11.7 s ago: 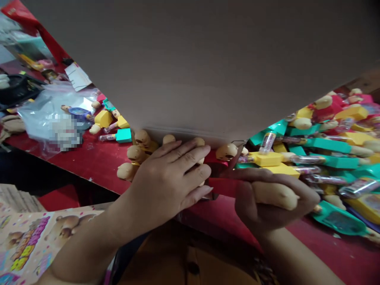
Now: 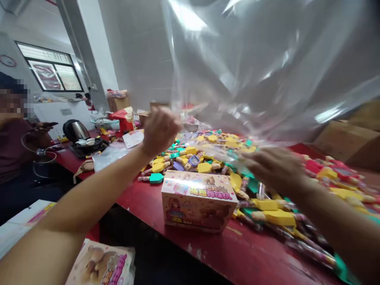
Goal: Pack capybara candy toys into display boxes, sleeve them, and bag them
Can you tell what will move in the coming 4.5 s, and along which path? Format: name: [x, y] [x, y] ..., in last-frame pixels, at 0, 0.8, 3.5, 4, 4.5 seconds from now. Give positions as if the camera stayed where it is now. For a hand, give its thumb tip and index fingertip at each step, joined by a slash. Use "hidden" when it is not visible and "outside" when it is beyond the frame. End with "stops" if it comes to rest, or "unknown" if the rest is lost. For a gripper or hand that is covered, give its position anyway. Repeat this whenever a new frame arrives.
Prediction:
printed capybara display box: [199, 202] [199, 202] [214, 236] [188, 202] [225, 229]
clear plastic bag: [255, 87] [200, 168] [212, 231] [185, 199] [236, 206]
left hand: [177, 132]/[176, 137] [162, 182]/[161, 187] [178, 281]/outside [176, 192]/[162, 201] [201, 231]/[209, 224]
right hand: [234, 162]/[236, 166] [238, 195]/[231, 197] unknown

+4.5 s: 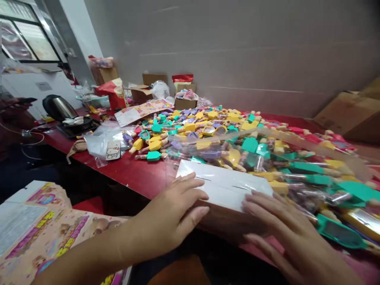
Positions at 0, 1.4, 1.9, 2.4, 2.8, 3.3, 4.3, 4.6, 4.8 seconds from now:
clear plastic bag: [237, 178] [198, 183] [233, 192] [243, 191] [222, 187] [244, 200] [245, 206] [248, 206] [248, 200]
left hand: [202, 204]/[210, 197] [164, 139]/[174, 138] [174, 140]/[171, 123] [186, 120]/[177, 127] [175, 216]/[174, 222] [175, 228]/[166, 235] [169, 210]/[168, 212] [168, 205]/[168, 208] [170, 178]/[168, 179]
right hand: [262, 233]/[249, 203] [160, 131]/[156, 133] unknown

